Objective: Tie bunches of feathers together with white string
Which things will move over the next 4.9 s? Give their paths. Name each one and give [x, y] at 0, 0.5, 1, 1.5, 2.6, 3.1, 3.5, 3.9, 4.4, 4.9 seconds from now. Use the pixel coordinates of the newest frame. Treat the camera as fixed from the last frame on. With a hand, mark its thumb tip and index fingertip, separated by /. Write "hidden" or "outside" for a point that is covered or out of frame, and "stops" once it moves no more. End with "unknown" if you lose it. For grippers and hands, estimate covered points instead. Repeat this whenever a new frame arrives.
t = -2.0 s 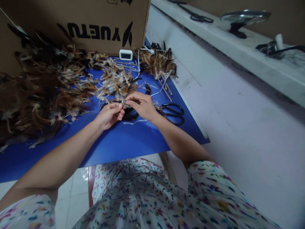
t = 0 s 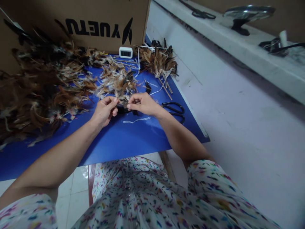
bunch of brown and black feathers: [121, 88] [121, 87] [124, 89] [124, 91] [130, 99] stops
left hand: [122, 98]/[116, 102] [122, 98]/[117, 103] [124, 102]/[118, 105] [123, 100]/[119, 104] [120, 103]/[121, 105] stops
right hand: [127, 107]/[129, 107] [125, 99]/[127, 103] [125, 105]/[122, 104] [124, 102]/[125, 104] [125, 98]/[130, 98] [125, 98]/[129, 97] [124, 98]/[129, 98] [123, 98]/[129, 99] [127, 93]/[136, 101] [126, 96]/[136, 103]

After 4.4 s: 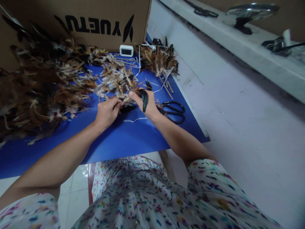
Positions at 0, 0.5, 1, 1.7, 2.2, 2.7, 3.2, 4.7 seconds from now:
bunch of brown and black feathers: [131, 99] [130, 99] [131, 95] [119, 79] [108, 77] [108, 76] [111, 77] [111, 78]
left hand: [122, 103]/[122, 106] [122, 103]/[122, 106] [123, 102]/[122, 106] [120, 96]/[114, 101] [113, 90]/[110, 96] stops
right hand: [128, 92]/[137, 99] [127, 94]/[136, 102] [137, 82]/[136, 93] [140, 78]/[136, 91] [132, 101]/[130, 103] stops

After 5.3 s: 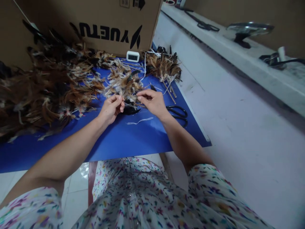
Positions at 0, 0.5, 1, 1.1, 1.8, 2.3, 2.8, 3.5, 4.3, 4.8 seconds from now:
bunch of brown and black feathers: [127, 85] [133, 92] [134, 92] [134, 92] [134, 93] [126, 83] [122, 81] [125, 83] stops
left hand: [125, 96]/[122, 101] [131, 102]/[127, 106] [132, 104]/[129, 106] [132, 104]/[129, 107] [133, 105]/[129, 108] [126, 97]/[122, 100] [124, 94]/[120, 98] [125, 96]/[120, 100] stops
right hand: [138, 97]/[136, 97] [137, 100]/[133, 102] [136, 101]/[132, 103] [135, 101]/[132, 103] [135, 102]/[132, 104] [144, 93]/[140, 94] [133, 108]/[134, 106] [136, 108]/[136, 108] [137, 104]/[136, 104] [137, 102]/[134, 104]

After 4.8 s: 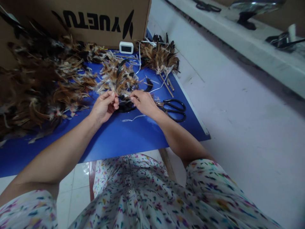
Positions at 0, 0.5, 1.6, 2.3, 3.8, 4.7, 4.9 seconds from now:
bunch of brown and black feathers: [118, 78] [119, 80] [126, 86] stops
left hand: [118, 93]/[114, 97] [119, 93]/[115, 98] [125, 98]/[121, 102] [127, 101]/[123, 104] stops
right hand: [132, 98]/[129, 100] [132, 94]/[131, 95] [129, 87]/[131, 84] [127, 90]/[128, 86] [129, 96]/[126, 94] [126, 98]/[125, 95] [126, 96]/[126, 95]

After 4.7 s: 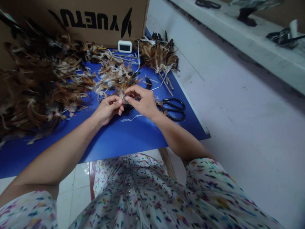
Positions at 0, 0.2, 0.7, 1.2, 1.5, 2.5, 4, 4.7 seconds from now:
right hand: [125, 97]/[124, 94] [124, 96]/[125, 94] [124, 96]/[126, 93] [124, 94]/[127, 93] [134, 85]/[134, 83] [124, 94]/[126, 93] [123, 97]/[125, 94] [124, 98]/[124, 95]

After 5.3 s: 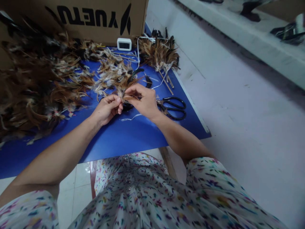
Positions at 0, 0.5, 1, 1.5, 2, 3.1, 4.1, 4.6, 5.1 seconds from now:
bunch of brown and black feathers: [125, 87] [126, 87] [126, 86] [125, 90] [130, 95] [134, 92] [110, 79] [99, 74] [100, 74]
left hand: [125, 99]/[120, 103] [126, 100]/[120, 103] [124, 101]/[120, 103] [124, 104]/[118, 113] [124, 103]/[120, 110] [125, 103]/[123, 107] [109, 89]/[106, 96] [104, 87]/[100, 91] [104, 88]/[101, 92]
right hand: [123, 97]/[124, 94] [123, 96]/[124, 94] [121, 95]/[126, 94] [118, 104]/[123, 105] [118, 101]/[122, 104] [122, 94]/[126, 103] [126, 94]/[127, 95] [125, 80]/[122, 83] [131, 79]/[129, 82]

